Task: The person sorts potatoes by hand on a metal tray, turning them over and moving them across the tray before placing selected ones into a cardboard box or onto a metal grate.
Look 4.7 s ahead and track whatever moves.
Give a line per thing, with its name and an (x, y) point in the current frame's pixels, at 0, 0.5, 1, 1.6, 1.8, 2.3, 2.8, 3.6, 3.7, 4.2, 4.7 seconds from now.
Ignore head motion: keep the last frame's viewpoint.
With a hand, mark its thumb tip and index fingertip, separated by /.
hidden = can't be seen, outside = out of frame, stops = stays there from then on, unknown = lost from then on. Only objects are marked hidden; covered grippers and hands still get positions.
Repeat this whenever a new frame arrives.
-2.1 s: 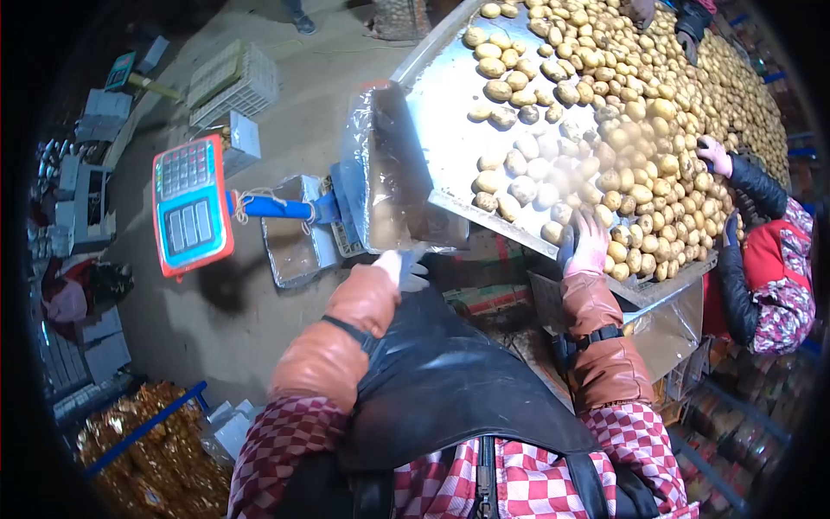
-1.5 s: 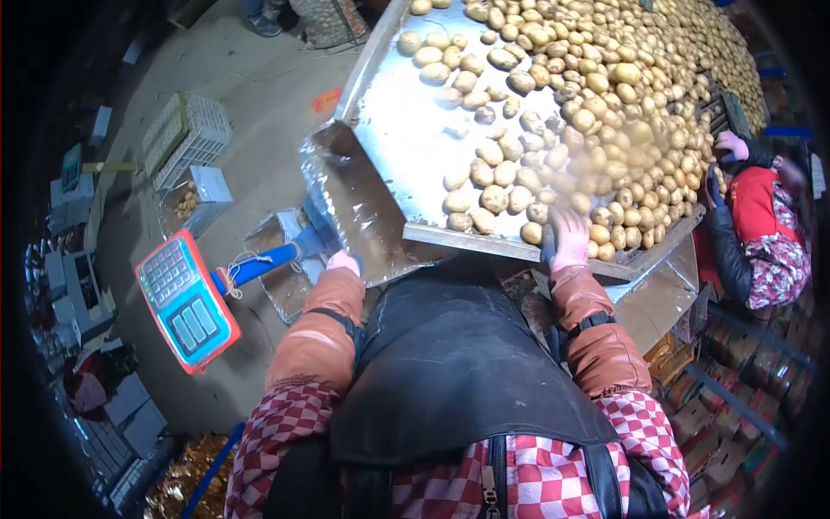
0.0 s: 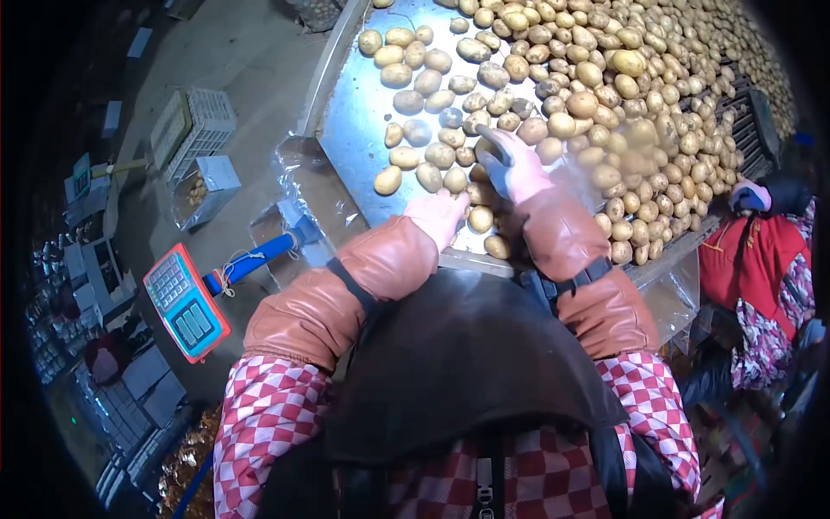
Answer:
small brownish potato: hidden (530, 220) (613, 284) hidden hidden hidden hidden hidden hidden hidden hidden
oblong yellow potato: hidden hidden hidden hidden hidden hidden hidden (606, 245) (643, 286) hidden hidden
oval tan potato: hidden hidden hidden hidden hidden hidden hidden (596, 270) (633, 309) hidden hidden
left hand: (461, 220)/(465, 205) (470, 184)/(455, 162) (484, 126)/(483, 93) (412, 94)/(401, 76) (460, 111)/(453, 100) (437, 165)/(438, 132) (443, 185)/(441, 155) (533, 93)/(521, 66) (505, 80)/(495, 53) (502, 71)/(498, 52) (574, 168)/(568, 149)
right hand: (488, 156)/(482, 128) (527, 205)/(519, 188) (632, 265)/(624, 261) (547, 204)/(554, 185) (525, 203)/(522, 175) (631, 281)/(646, 269) (531, 135)/(530, 118) (610, 255)/(605, 233) (648, 291)/(644, 274) (562, 231)/(574, 202) (590, 216)/(581, 190)

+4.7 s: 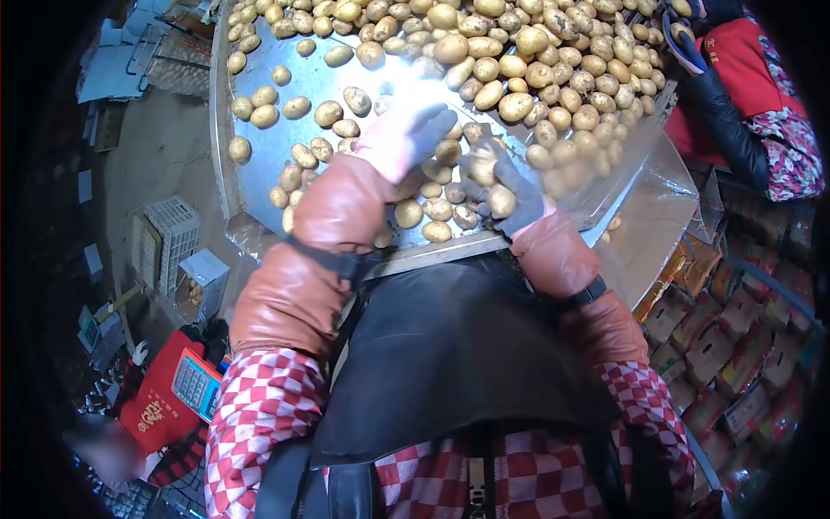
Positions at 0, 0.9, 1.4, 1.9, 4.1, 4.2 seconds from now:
pale blemished potato: hidden hidden hidden (395, 171) (421, 154) (422, 150)
left hand: (454, 123)/(445, 106) (366, 192)/(368, 181) (500, 265)/(486, 218) (398, 196)/(389, 152) (443, 158)/(427, 124) (442, 155)/(430, 125)
right hand: (500, 161)/(486, 137) (428, 175)/(424, 142) (431, 247)/(408, 213) (378, 170)/(383, 181) (481, 114)/(475, 99) (485, 109)/(479, 94)

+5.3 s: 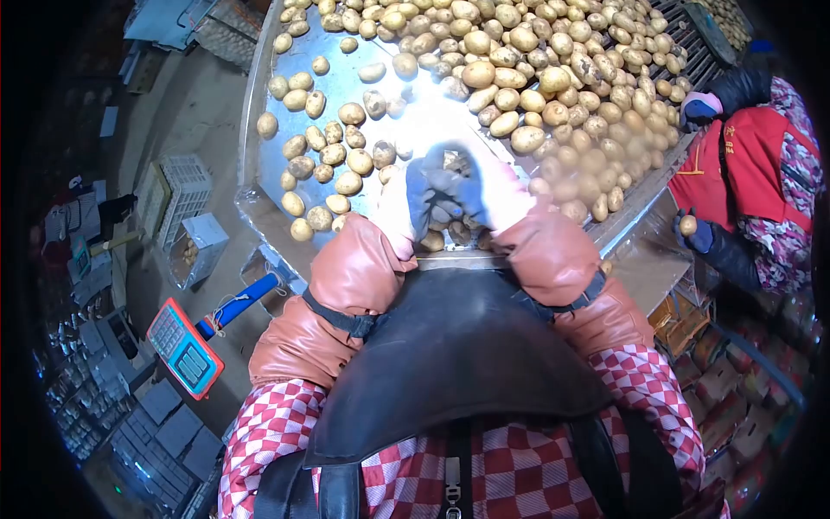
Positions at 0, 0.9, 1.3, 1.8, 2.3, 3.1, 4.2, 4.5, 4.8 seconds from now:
pale blemished potato: (454, 162) (436, 198) hidden hidden hidden hidden hidden hidden hidden
round yellow potato: hidden hidden hidden (588, 239) (588, 239) (619, 260) (642, 313) hidden hidden
left hand: (437, 153)/(461, 171) (450, 214)/(462, 189) (429, 165)/(436, 171) (436, 214)/(441, 182) (468, 233)/(491, 202) (503, 259)/(528, 234) (437, 171)/(431, 137) (439, 177)/(435, 144) (434, 186)/(437, 152)
right hand: (443, 162)/(449, 151) (442, 179)/(443, 175) (538, 112)/(547, 100) (503, 164)/(503, 145) (621, 296)/(614, 280) (628, 268)/(622, 243) (649, 313)/(640, 298) (617, 305)/(610, 289) (610, 228)/(610, 210)

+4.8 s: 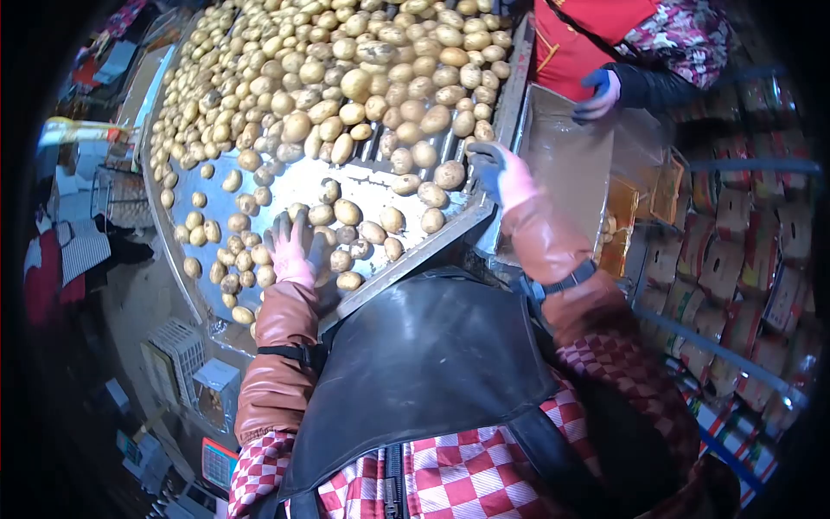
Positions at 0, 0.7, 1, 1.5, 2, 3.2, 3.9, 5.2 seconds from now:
round speckled potato: (449, 175) (479, 176) (571, 216) hidden hidden hidden hidden hidden
large oblong potato: hidden hidden hidden (466, 138) (438, 128) hidden hidden hidden
small tan potato: hidden hidden hidden hidden hidden (482, 162) (653, 142) hidden
left hand: (322, 239)/(305, 212) (321, 259)/(312, 235) (314, 250)/(310, 232) (318, 259)/(310, 237) (313, 270)/(305, 249) (291, 256)/(268, 236) (288, 254)/(262, 234) (291, 259)/(267, 237)
right hand: (482, 165)/(474, 150) (520, 152)/(479, 147) (594, 205)/(575, 195) (459, 144)/(463, 125) (456, 114)/(426, 122) (491, 164)/(492, 150) (621, 150)/(626, 136) (504, 183)/(503, 167)

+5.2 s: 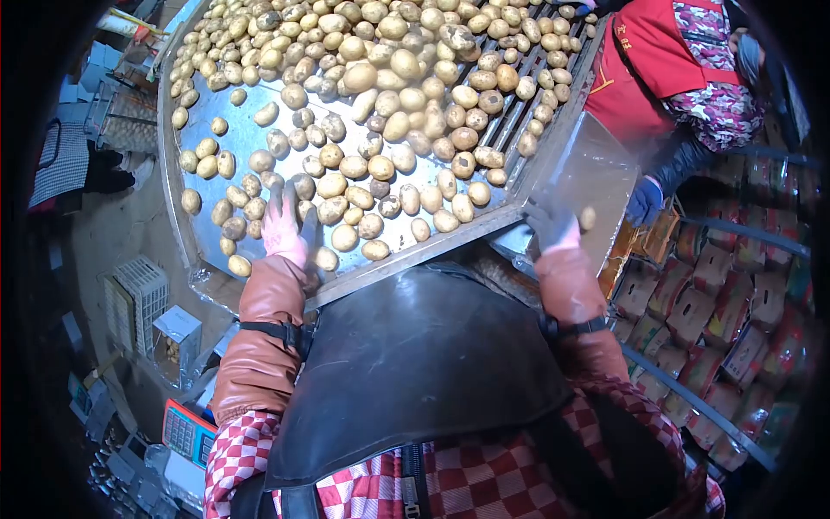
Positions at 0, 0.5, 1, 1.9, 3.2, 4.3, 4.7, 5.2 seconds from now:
oblong dirt-marked potato: (489, 157) (509, 149) (538, 170) hidden hidden hidden hidden hidden
left hand: (315, 214)/(294, 183) (331, 230)/(312, 196) (382, 220)/(388, 188) (336, 235)/(323, 204) (356, 212)/(354, 187) (295, 231)/(285, 209) (293, 255)/(282, 237) (321, 236)/(319, 211)
right hand: (546, 191)/(548, 176) (519, 140)/(502, 127) (531, 186)/(560, 149) (561, 170)/(549, 157) (622, 224)/(603, 208) (501, 174)/(502, 154) (409, 154)/(408, 126) (378, 191)/(390, 188)

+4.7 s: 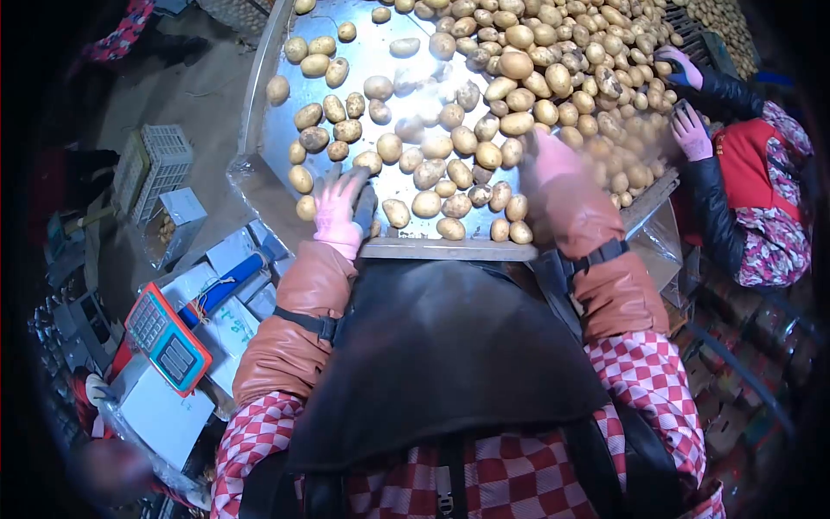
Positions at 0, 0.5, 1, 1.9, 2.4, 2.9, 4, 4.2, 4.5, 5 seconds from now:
lumpy tan potato: hidden hidden hidden hidden hidden (544, 208) (611, 267) hidden hidden hidden
left hand: (373, 193)/(371, 171) (412, 189)/(422, 164) (455, 192)/(468, 169) (456, 145)/(452, 134) (501, 175)/(490, 165) (430, 162)/(430, 139) (425, 200)/(440, 164) (428, 200)/(441, 161) (423, 206)/(434, 169) (415, 218)/(423, 191)
right hand: (529, 157)/(538, 133) (494, 176)/(502, 179) (511, 178)/(514, 160) (527, 174)/(521, 150) (565, 176)/(535, 163) (571, 201)/(549, 176) (626, 251)/(619, 236) (613, 236)/(619, 225) (547, 198)/(541, 181) (610, 202)/(616, 190)

